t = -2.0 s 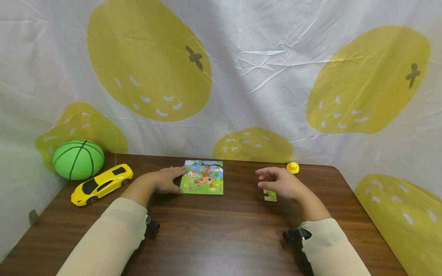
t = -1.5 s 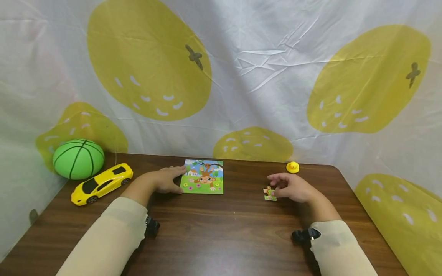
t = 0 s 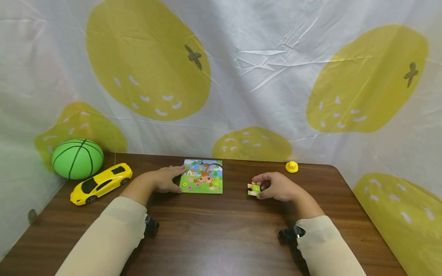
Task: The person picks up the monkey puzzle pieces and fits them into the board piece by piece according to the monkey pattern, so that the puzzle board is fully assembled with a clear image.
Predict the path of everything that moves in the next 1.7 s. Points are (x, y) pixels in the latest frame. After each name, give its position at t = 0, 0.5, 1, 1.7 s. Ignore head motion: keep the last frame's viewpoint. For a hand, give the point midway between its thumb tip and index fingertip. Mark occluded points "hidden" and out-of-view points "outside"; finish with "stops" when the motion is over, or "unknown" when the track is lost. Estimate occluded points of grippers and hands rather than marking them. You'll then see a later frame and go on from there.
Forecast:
green and orange corner puzzle piece: (254, 189) (231, 186) (218, 184) (215, 185)
right hand: (255, 185) (233, 183) (221, 180) (216, 182)

